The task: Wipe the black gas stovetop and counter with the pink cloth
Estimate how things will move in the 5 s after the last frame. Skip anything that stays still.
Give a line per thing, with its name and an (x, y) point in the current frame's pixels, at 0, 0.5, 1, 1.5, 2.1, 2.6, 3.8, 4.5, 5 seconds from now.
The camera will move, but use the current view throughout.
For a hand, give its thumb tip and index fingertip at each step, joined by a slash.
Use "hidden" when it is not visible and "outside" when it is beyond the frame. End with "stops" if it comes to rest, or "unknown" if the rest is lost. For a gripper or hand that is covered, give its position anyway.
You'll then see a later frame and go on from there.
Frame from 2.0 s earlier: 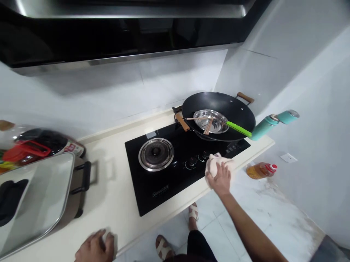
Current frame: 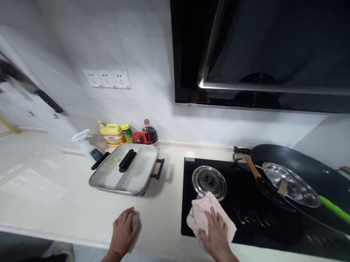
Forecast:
pink cloth: (209, 217) (190, 184) (189, 168) (193, 165) (200, 162) (227, 173) (194, 200) (189, 176) (195, 211)
right hand: (202, 231)/(204, 213) (183, 194)/(184, 183) (184, 169)/(187, 164) (188, 162)/(193, 158) (196, 171)/(190, 162) (216, 166)/(218, 165) (193, 179)/(194, 181) (185, 171)/(194, 164) (193, 211)/(195, 198)

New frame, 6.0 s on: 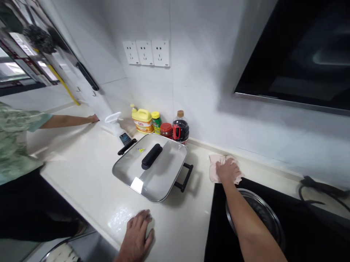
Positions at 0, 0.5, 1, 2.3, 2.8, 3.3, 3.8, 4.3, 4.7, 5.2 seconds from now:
pink cloth: (224, 168) (199, 172) (184, 219) (198, 227) (181, 219) (199, 169) (236, 171) (265, 178) (216, 164) (200, 194)
right hand: (218, 162)/(229, 160) (186, 174)/(193, 163) (183, 209)/(190, 194) (190, 224)/(190, 213) (171, 249)/(163, 224) (185, 179)/(183, 166) (230, 168)/(229, 160) (249, 165)/(262, 169) (202, 163)/(206, 155) (191, 210)/(187, 194)

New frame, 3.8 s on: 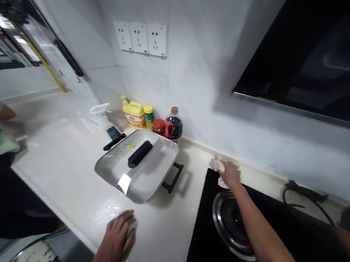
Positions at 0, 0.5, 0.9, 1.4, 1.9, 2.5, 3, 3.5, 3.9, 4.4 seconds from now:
pink cloth: (225, 172) (252, 181) (206, 164) (188, 195) (213, 180) (177, 249) (170, 249) (177, 232) (195, 170) hidden
left hand: (132, 229)/(136, 221) (132, 230)/(136, 221) (132, 230)/(135, 221) (132, 229)/(135, 220) (132, 229)/(136, 222) (134, 229)/(138, 221) outside/(187, 246) (183, 249)/(191, 226) (206, 174)/(202, 164) unknown
right hand: (220, 169)/(220, 161) (238, 167)/(250, 171) (192, 162)/(197, 155) (178, 210)/(174, 194) (198, 176)/(202, 170) (152, 253)/(166, 231) outside/(224, 251) (215, 260)/(222, 248) outside/(222, 250) outside/(224, 252)

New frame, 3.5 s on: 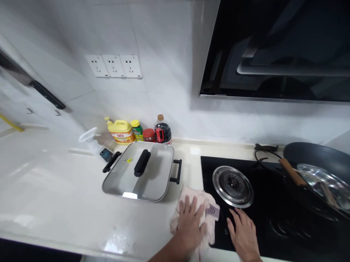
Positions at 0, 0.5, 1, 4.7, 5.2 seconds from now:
pink cloth: (194, 215) (192, 163) hidden hidden hidden
left hand: (203, 225)/(203, 205) (201, 162)/(195, 156) unknown
right hand: (227, 220)/(229, 210) (229, 222)/(230, 213) (231, 223)/(231, 213) outside unknown

